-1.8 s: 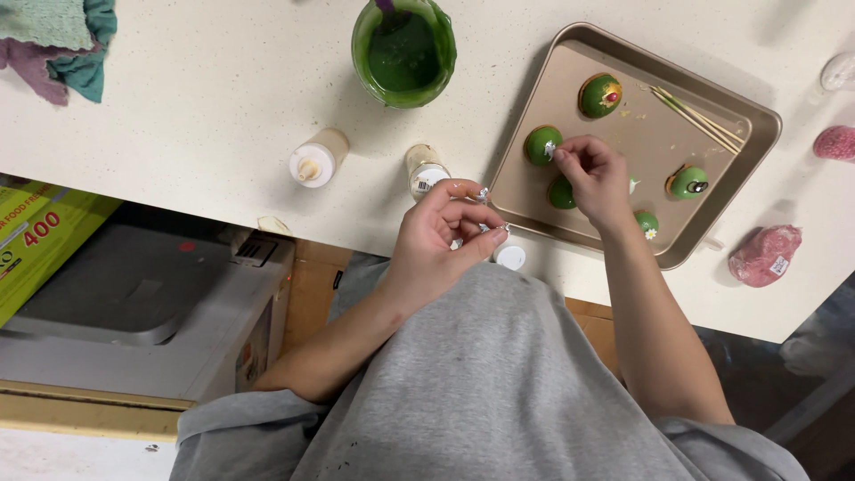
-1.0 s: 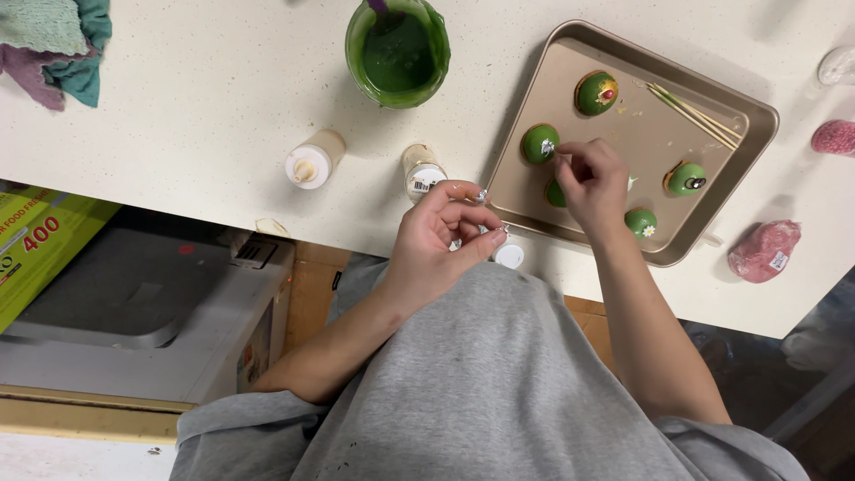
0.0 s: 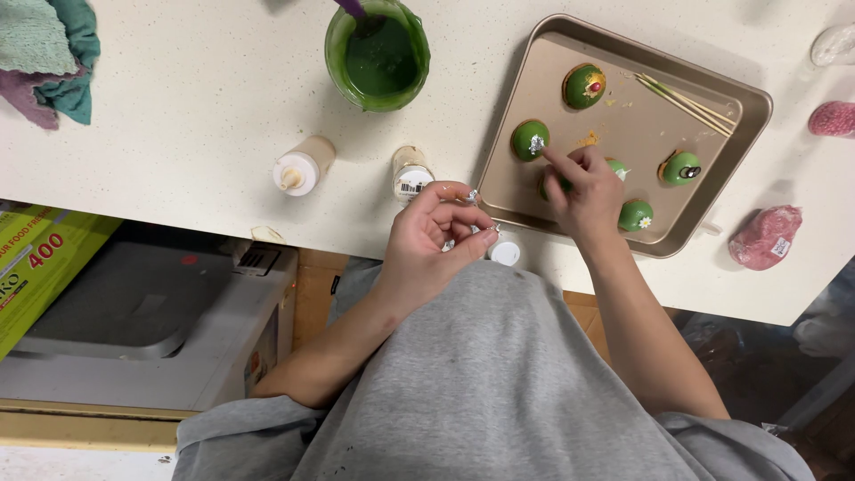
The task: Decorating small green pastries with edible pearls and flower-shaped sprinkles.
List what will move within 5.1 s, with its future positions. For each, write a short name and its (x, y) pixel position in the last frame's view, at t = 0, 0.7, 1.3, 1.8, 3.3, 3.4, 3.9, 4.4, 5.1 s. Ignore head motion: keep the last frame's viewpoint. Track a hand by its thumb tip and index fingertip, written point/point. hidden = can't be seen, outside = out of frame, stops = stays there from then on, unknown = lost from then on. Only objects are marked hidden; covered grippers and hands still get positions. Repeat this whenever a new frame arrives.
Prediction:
left hand: (489, 235)/(476, 197) (489, 237)/(477, 201) (487, 236)/(474, 201) (488, 235)/(473, 199) (530, 250)/(548, 185) (532, 250)/(548, 185) (531, 248)/(547, 179) (519, 223)/(519, 157) (515, 230)/(521, 165)
right hand: (552, 171)/(547, 150) (548, 177)/(542, 152) (548, 176)/(543, 150) (545, 175)/(542, 152) (554, 198)/(557, 189) (553, 196)/(558, 190) (556, 198)/(564, 197) (566, 162)/(552, 145) (546, 172)/(540, 147)

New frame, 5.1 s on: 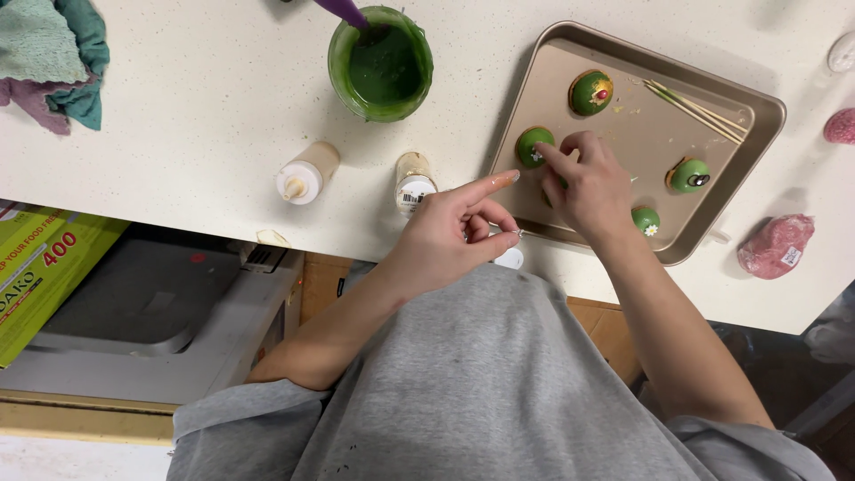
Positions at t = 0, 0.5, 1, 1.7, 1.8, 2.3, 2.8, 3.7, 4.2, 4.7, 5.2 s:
left hand: (511, 239)/(517, 172) (514, 226)/(510, 160) (518, 225)/(512, 159) (493, 228)/(511, 156) (496, 229)/(513, 158) (496, 227)/(511, 156) (497, 228)/(512, 163) (490, 234)/(489, 189) (490, 229)/(493, 190) (475, 225)/(484, 182) (490, 245)/(504, 195)
right hand: (546, 175)/(539, 151) (560, 195)/(554, 196) (539, 224)/(536, 211) (536, 226)/(534, 218) (534, 228)/(531, 218) (529, 225)/(535, 220) (527, 221)/(537, 214) (552, 185)/(550, 158) (546, 185)/(542, 156) (527, 234)/(536, 229) (533, 222)/(538, 216)

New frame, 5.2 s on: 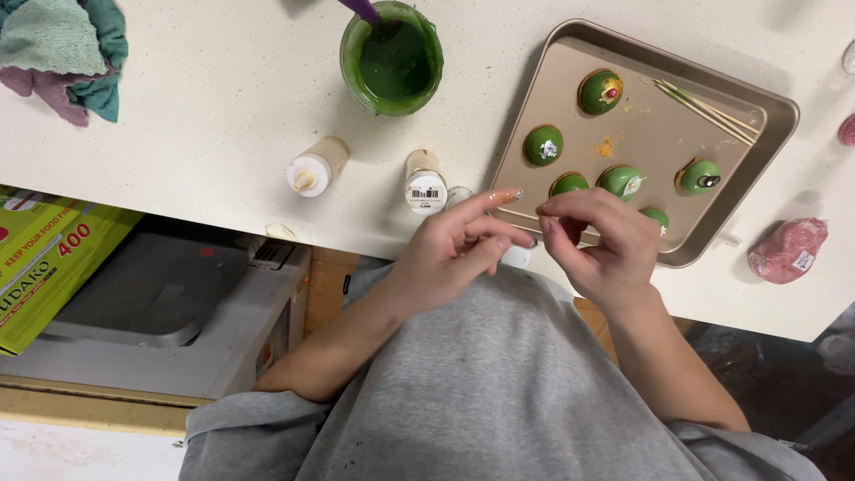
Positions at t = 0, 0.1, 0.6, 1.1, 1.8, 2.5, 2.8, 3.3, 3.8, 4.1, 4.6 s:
clear bottle of silver leaf: (460, 198) (460, 198) (460, 198) (460, 198) (460, 198) (460, 198) (480, 225) (482, 232) stops
left hand: (502, 237)/(517, 189) (509, 248)/(524, 195) (518, 261)/(536, 202) (518, 265)/(544, 208) (516, 275)/(539, 228) (461, 264)/(458, 259) (464, 264)/(460, 233) (463, 254)/(463, 226) (461, 247)/(459, 221) stops
right hand: (546, 216)/(551, 210) (542, 213)/(548, 206) (539, 215)/(545, 214) (550, 220)/(563, 220) (557, 240)/(562, 243) (522, 242)/(520, 228) (519, 224)/(517, 217) (515, 226)/(511, 228) (520, 217)/(520, 224) (514, 223)/(508, 221) (511, 219)/(513, 224)

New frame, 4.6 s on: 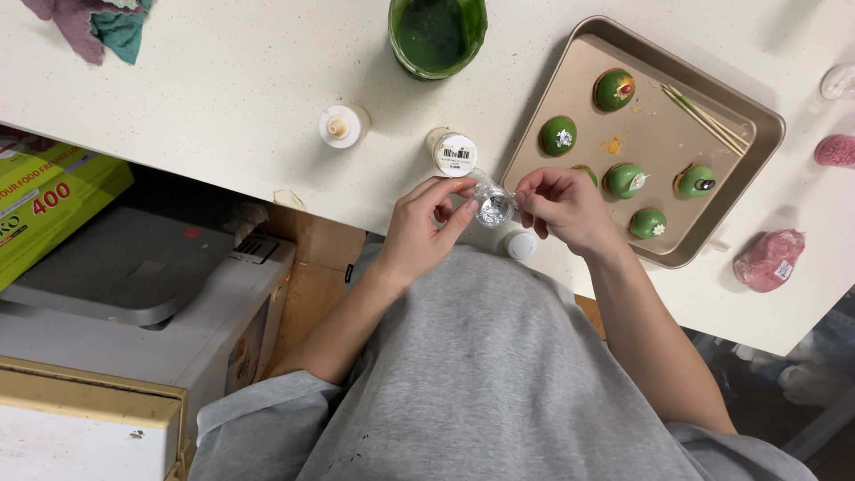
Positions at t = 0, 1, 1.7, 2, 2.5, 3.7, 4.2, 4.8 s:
clear bottle of silver leaf: (489, 202) (485, 199) (485, 199) (485, 199) (485, 199) (487, 211) (518, 258) (584, 355)
plain white bottle cap: (520, 244) (520, 244) (520, 244) (520, 244) (520, 244) (519, 255) (574, 283) (615, 330)
left hand: (475, 205)/(475, 180) (460, 195)/(455, 188) (453, 192)/(449, 180) (455, 195)/(452, 186) (456, 196)/(451, 191) (485, 244)/(476, 173) (494, 251)/(511, 218) (542, 349)/(569, 326)
right hand: (519, 194)/(520, 199) (568, 137)/(570, 141) (566, 137)/(577, 134) (573, 160)/(575, 144) (547, 172)/(559, 137) (521, 265)/(533, 237) (564, 305)/(581, 269) (640, 326)/(629, 336)

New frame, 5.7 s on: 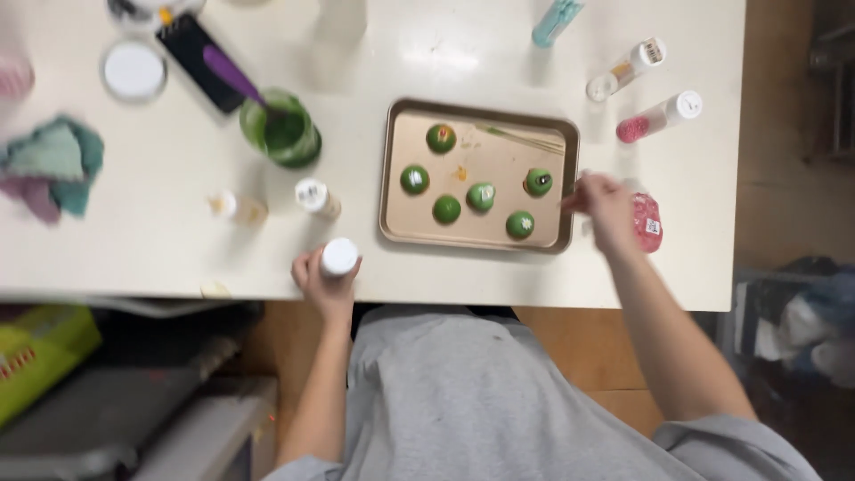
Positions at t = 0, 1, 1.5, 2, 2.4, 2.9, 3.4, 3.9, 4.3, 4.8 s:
clear bottle of silver leaf: (334, 265) (313, 240) stops
plain white bottle cap: (339, 255) (302, 241) stops
clear bottle of edible pearls: (621, 72) (533, 294) (515, 258) (499, 259) (499, 278) (513, 272) (517, 272) (530, 278) (515, 262) (516, 266)
white bottle cap with barcode: (651, 52) (538, 269) (517, 250) (434, 250) (411, 262) stops
single white pearl: hidden hidden hidden hidden hidden hidden hidden hidden (497, 248) (513, 264)
left hand: (359, 262)/(328, 250) (588, 279)/(603, 238) (557, 266)/(536, 200) (454, 256)/(436, 223) (436, 250)/(455, 234) (462, 215)/(494, 239) (461, 209)/(501, 233) (458, 209)/(497, 220) (443, 205)/(501, 197) (456, 219)/(521, 205)
right hand: (585, 175)/(576, 186) (546, 299)/(512, 270) (511, 280)/(509, 233) (483, 283)/(491, 252) (500, 303)/(501, 262) (514, 298)/(527, 254) (511, 301)/(517, 246) (515, 306)/(522, 254) (495, 275)/(507, 238) (539, 274)/(541, 252)

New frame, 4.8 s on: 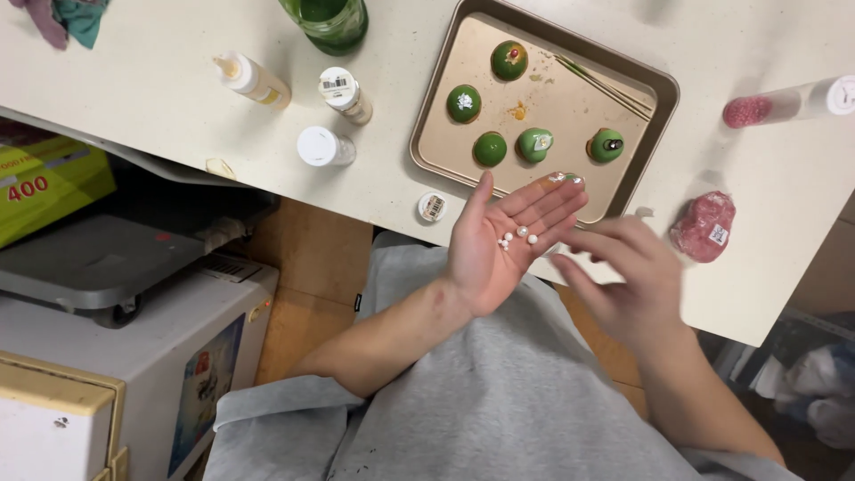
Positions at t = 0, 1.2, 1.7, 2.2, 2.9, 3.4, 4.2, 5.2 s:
handful of white pearls: (516, 238) (475, 217) (471, 213) (467, 207) (496, 229) (490, 234) (413, 220) (414, 212)
single white pearl: (532, 239) (490, 213) (487, 210) (483, 202) (514, 227) (511, 231) (474, 122) (470, 122)
left hand: (485, 170)/(564, 175) (448, 160)/(515, 156) (445, 156)/(511, 152) (442, 150)/(505, 149) (466, 163)/(540, 165) (470, 174)/(539, 171) (379, 190)/(428, 173) (381, 184)/(430, 168)
right hand: (556, 258)/(568, 235) (523, 216)/(527, 200) (514, 209)/(516, 194) (564, 230)/(569, 218) (561, 247)/(568, 241) (514, 239)/(517, 226) (477, 126)/(477, 120) (474, 125)/(473, 118)

